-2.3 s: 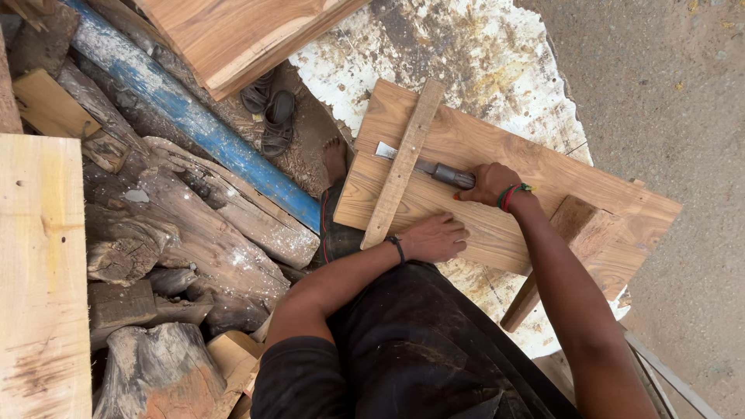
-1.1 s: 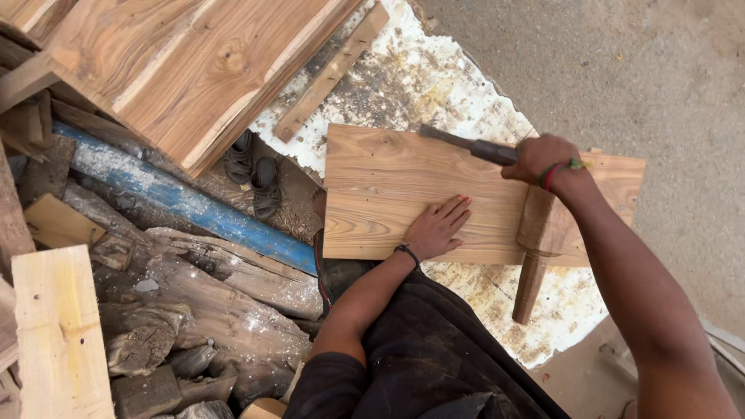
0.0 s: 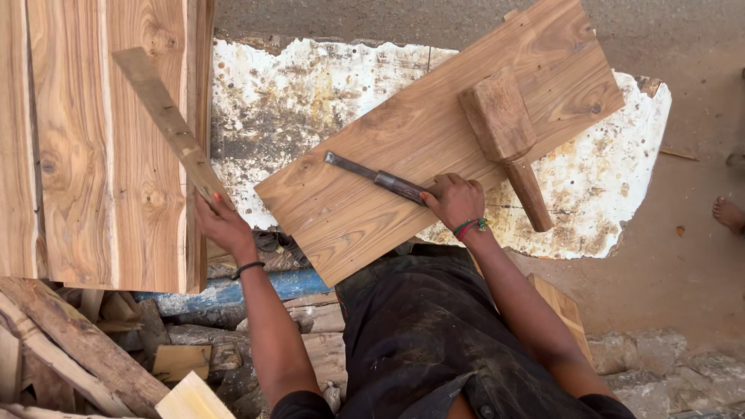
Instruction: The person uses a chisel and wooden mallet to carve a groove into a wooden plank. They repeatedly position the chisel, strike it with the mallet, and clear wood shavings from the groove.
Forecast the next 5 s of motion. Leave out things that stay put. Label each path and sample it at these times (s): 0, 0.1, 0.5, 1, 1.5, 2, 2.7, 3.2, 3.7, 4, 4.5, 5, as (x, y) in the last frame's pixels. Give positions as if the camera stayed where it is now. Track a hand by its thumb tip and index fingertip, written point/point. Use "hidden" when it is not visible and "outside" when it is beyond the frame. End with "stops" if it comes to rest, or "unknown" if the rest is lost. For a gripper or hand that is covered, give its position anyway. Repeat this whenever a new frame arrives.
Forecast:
wide wooden plank panel: (440, 142) (440, 142) (440, 142) (440, 142) (440, 142) (440, 142) (440, 142) (440, 142) (402, 145) (384, 141) (366, 129) (360, 146)
metal chisel with dark handle: (380, 178) (376, 182) (368, 182) (368, 182) (368, 182) (368, 182) (349, 178) (425, 172) (561, 56) (556, 85) (547, 126) (550, 180)
wooden mallet: (506, 140) (506, 140) (506, 140) (506, 140) (506, 140) (543, 173) (612, 162) (624, 172) stops
narrow wooden strip: (175, 130) (176, 128) (622, 130) outside hidden hidden hidden hidden hidden hidden hidden hidden
left hand: (216, 196)/(203, 191) (225, 197)/(227, 195) (491, 213)/(487, 196) (534, 212)/(539, 202) (385, 217)/(373, 212) (350, 207)/(333, 211) (361, 178)/(348, 177) (429, 181)/(416, 170) (367, 248)/(341, 226) (342, 239)/(320, 212) (315, 208)/(296, 180) (300, 211)/(271, 212)
right hand: (422, 195)/(437, 180) (423, 201)/(437, 182) (511, 188)/(502, 177) (658, 252)/(661, 253) (581, 184)/(602, 167) (524, 224)/(540, 216) (583, 190)/(621, 183) (445, 205)/(450, 188) (542, 90)/(571, 84) (533, 120)/(561, 119) (525, 161)/(550, 162) (537, 209)/(557, 208)

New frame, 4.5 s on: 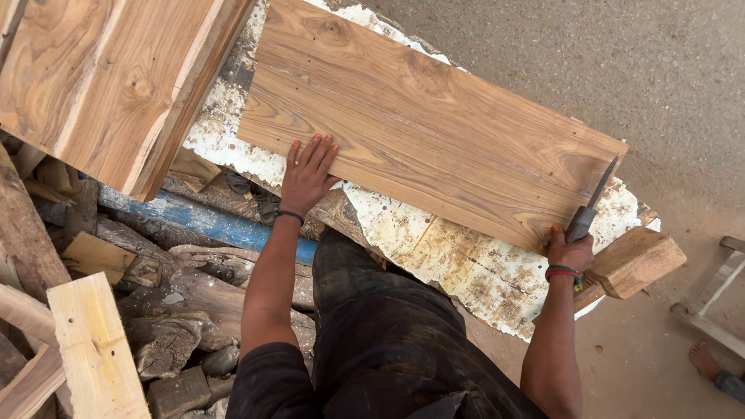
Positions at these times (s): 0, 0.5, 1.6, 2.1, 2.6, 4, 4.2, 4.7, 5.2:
wide wooden plank panel: (425, 128) (405, 140) (395, 129) (414, 132) (422, 160) (419, 158) (416, 167) (408, 167) (412, 144)
metal chisel with dark handle: (589, 208) (568, 258) (531, 237) (491, 265) (460, 284) (449, 300) (447, 302) (446, 347) (432, 327)
left hand: (341, 182)/(337, 147) (326, 179)/(295, 165) (364, 115)/(305, 92) (369, 99)/(342, 67) (381, 276)/(366, 258) (376, 272)/(382, 265) (375, 272)/(379, 263) stops
right hand: (553, 230)/(574, 242) (544, 279)/(562, 287) (503, 261)/(521, 269) (466, 286)/(485, 291) (451, 323)/(459, 309) (444, 338)/(455, 331) (443, 348)/(461, 330) (448, 386)/(459, 363) (431, 360)/(446, 339)

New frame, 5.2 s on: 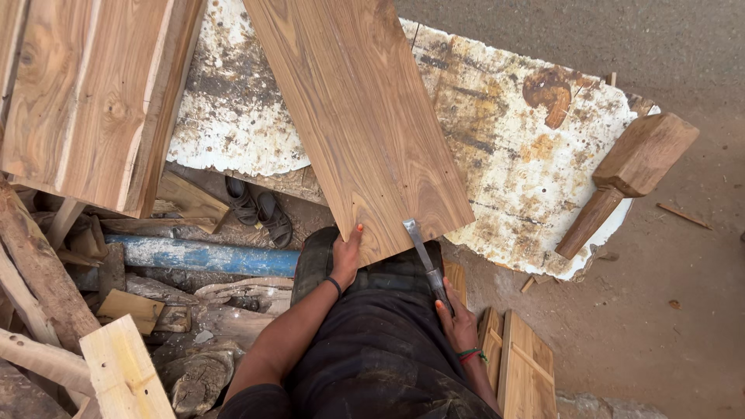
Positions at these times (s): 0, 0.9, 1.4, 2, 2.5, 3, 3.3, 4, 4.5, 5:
wide wooden plank panel: (359, 105) (353, 77) (360, 97) (359, 94) (354, 90) (354, 97) (353, 99) (349, 84) (355, 85) (360, 96)
metal chisel with dark handle: (430, 269) (418, 213) (424, 222) (411, 200) (407, 206) (414, 208) (416, 213) (378, 118) (379, 122) (393, 150)
left hand: (358, 225)/(358, 224) (359, 215)/(356, 213) (360, 216)/(358, 216) (361, 216)/(359, 216) (364, 228)/(360, 226) (365, 225)/(361, 226) (365, 225)/(359, 223) (358, 230)/(357, 231) (371, 235)/(364, 234) (371, 236)/(371, 239)
right hand: (437, 300)/(447, 277) (425, 237)/(437, 216) (432, 250)/(444, 230) (419, 231)/(431, 210) (414, 233)/(427, 212) (422, 236)/(434, 216) (424, 242)/(436, 223) (392, 150)/(401, 132) (386, 145)/(396, 127) (403, 180)/(413, 161)

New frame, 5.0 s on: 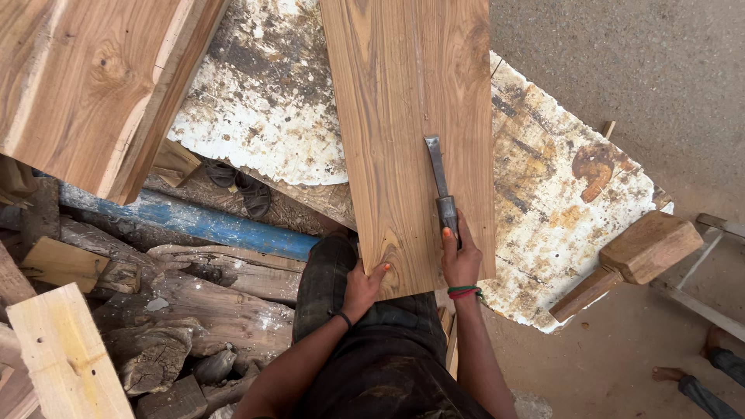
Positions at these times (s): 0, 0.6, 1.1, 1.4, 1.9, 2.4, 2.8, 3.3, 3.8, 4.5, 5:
wide wooden plank panel: (413, 116) (410, 106) (415, 112) (404, 112) (410, 105) (406, 99) (414, 89) (418, 99) (413, 99) (412, 89) (414, 92)
metal chisel with dark handle: (443, 196) (440, 180) (440, 164) (434, 166) (437, 147) (430, 146) (438, 121) (435, 64) (439, 122) (429, 52) (435, 46)
right hand: (447, 232)/(459, 213) (444, 204)/(455, 186) (442, 194)/(452, 178) (439, 199)/(450, 182) (445, 182)/(453, 168) (437, 186)/(446, 172) (445, 161)/(452, 153) (439, 97)/(448, 88) (443, 152)/(450, 144) (431, 85)/(439, 82) (442, 79)/(448, 77)

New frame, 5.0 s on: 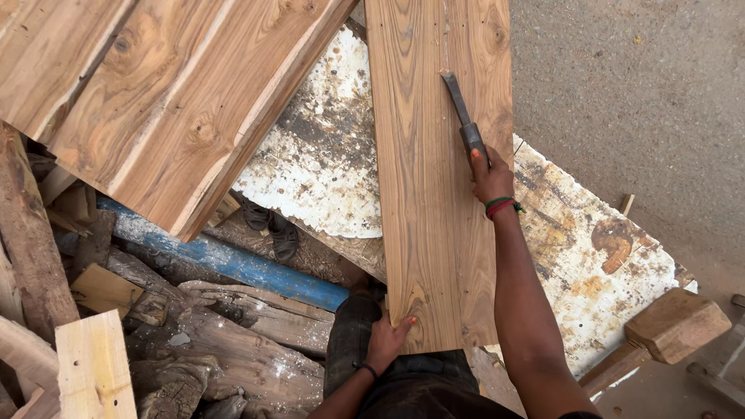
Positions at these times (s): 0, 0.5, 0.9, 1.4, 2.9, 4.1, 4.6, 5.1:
wide wooden plank panel: (442, 157) (443, 169) (442, 165) (442, 165) (434, 185) (445, 179) (449, 185) (443, 184)
metal chisel with dark handle: (468, 125) (466, 126) (464, 114) (462, 104) (456, 153) (462, 91) (465, 90) (459, 61)
left hand: (413, 318)/(403, 318) (414, 327)/(402, 323) (417, 320)/(405, 318) (414, 323)/(405, 322) (446, 187)/(426, 153) (451, 188)/(436, 154) stops
right hand: (475, 152)/(478, 150) (473, 145)/(476, 146) (472, 138)/(475, 140) (471, 126)/(473, 130) (463, 190)/(473, 166) (463, 126)/(477, 105) (470, 124)/(483, 101) (464, 98)/(478, 74)

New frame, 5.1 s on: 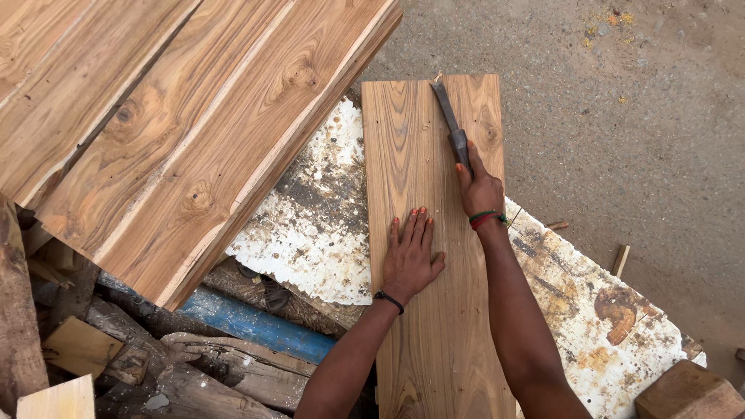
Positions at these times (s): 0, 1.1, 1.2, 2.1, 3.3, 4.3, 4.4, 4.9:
wide wooden plank panel: (438, 250) (434, 255) (426, 259) (438, 259) (456, 284) (392, 311) (381, 302) (385, 303)
metal chisel with dark handle: (455, 132) (526, 268) (527, 297) (588, 381) outside outside outside (596, 375)
left hand: (444, 252)/(429, 217) (461, 250)/(447, 199) (464, 212)/(449, 163) outside/(515, 408) (413, 396)/(404, 386) (381, 353)/(376, 334) (379, 355)/(374, 339) (371, 357)/(368, 349)
right hand: (460, 166)/(474, 143) (524, 307)/(542, 292) (523, 335)/(541, 321) (555, 387)/(567, 386) (517, 332)/(525, 320) outside (523, 392)/(532, 392) (551, 370)/(578, 372)

